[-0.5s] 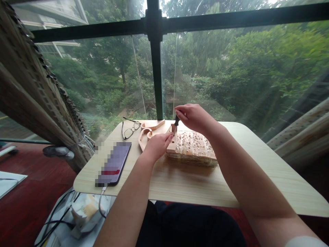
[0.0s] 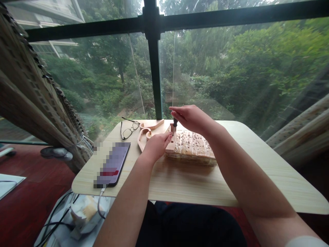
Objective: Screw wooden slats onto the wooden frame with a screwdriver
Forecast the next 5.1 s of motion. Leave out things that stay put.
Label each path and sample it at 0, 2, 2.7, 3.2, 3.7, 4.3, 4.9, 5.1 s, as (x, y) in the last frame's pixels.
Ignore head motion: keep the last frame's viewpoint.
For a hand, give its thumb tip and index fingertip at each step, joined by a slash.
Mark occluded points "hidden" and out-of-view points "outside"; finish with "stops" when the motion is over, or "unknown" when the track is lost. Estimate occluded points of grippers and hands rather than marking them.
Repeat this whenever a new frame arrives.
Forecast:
black-handled screwdriver: (175, 123) (175, 122) (170, 119) (172, 119) (176, 119) (177, 120) (177, 119) (176, 122)
small metal screw: hidden hidden (148, 168) (158, 151) (168, 134) (171, 139) stops
right hand: (173, 113)/(169, 109) (173, 114)/(183, 119) (167, 121)/(169, 122) (169, 118)/(170, 118) (174, 109)/(177, 113) (175, 108)/(178, 114) (175, 107)/(179, 113) (172, 110)/(176, 116)

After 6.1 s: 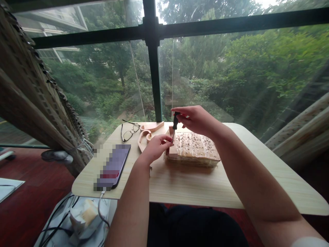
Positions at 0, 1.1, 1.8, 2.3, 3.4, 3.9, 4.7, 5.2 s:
black-handled screwdriver: (175, 125) (181, 126) (178, 127) (176, 127) (175, 128) (182, 126) (186, 130) (187, 131)
right hand: (176, 116)/(170, 115) (180, 119)/(182, 121) (175, 117)/(179, 122) (173, 117)/(178, 122) (171, 121)/(172, 119) (186, 117)/(183, 119) (186, 119)/(193, 126) (188, 122)/(193, 127)

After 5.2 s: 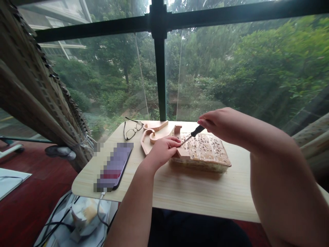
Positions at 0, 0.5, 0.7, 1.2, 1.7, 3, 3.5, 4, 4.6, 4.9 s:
black-handled screwdriver: (195, 132) (194, 131) (192, 129) (192, 131) (195, 119) hidden hidden hidden (195, 148) (196, 147)
left hand: (176, 147)/(184, 147) (175, 148)/(183, 145) (174, 147)/(183, 145) (175, 147)/(183, 145) (173, 148)/(183, 146) (172, 146)/(181, 141) (173, 146)/(180, 142) (173, 146)/(177, 143) stops
right hand: (197, 122)/(202, 128) (195, 121)/(205, 131) (193, 119)/(193, 119) (189, 121)/(198, 129) (187, 117)/(186, 117) (179, 141)/(182, 145) (175, 146)/(180, 146) (176, 145)/(181, 146) (170, 145)/(178, 144) (170, 146)/(177, 145)

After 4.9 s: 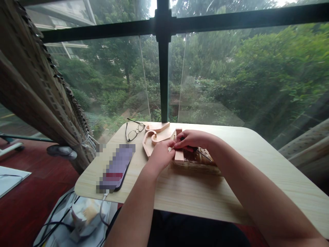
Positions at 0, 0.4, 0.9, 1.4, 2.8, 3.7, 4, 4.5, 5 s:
black-handled screwdriver: (198, 150) (198, 151) (191, 127) (186, 129) (184, 130) (183, 130) (184, 129) (180, 131) (180, 130)
right hand: (173, 148)/(180, 147) (173, 147)/(179, 148) (189, 120)/(184, 112) (182, 123)/(180, 119) (182, 119)/(178, 111) (182, 121)/(181, 120) (185, 119)/(184, 119) (181, 121)/(177, 117) (180, 122)/(174, 116)

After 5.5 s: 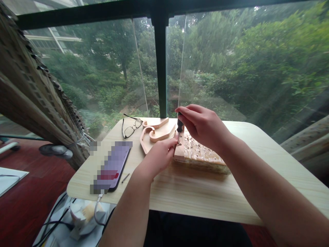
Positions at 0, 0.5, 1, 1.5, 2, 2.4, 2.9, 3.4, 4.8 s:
black-handled screwdriver: (180, 127) (181, 127) (175, 127) (176, 133) (175, 131) (178, 129) (179, 128) (179, 124) (183, 128)
right hand: (180, 116)/(175, 112) (182, 116)/(177, 116) (173, 126)/(165, 119) (174, 128)/(160, 119) (173, 126)/(163, 117) (177, 122)/(166, 118) (177, 120)/(169, 112) (183, 118)/(172, 111) (178, 121)/(170, 115)

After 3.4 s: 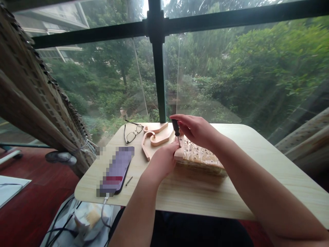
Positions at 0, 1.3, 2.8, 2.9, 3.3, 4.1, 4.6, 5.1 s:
left hand: (177, 155)/(186, 149) (177, 155)/(185, 150) (172, 155)/(183, 141) (172, 155)/(183, 142) (174, 154)/(184, 145) (173, 155)/(183, 141) (174, 156)/(184, 142) (176, 153)/(186, 142)
right hand: (180, 124)/(170, 119) (176, 128)/(168, 123) (179, 122)/(174, 121) (178, 124)/(175, 121) (180, 127)/(169, 120) (177, 125)/(178, 122) (184, 121)/(174, 118) (179, 124)/(172, 114)

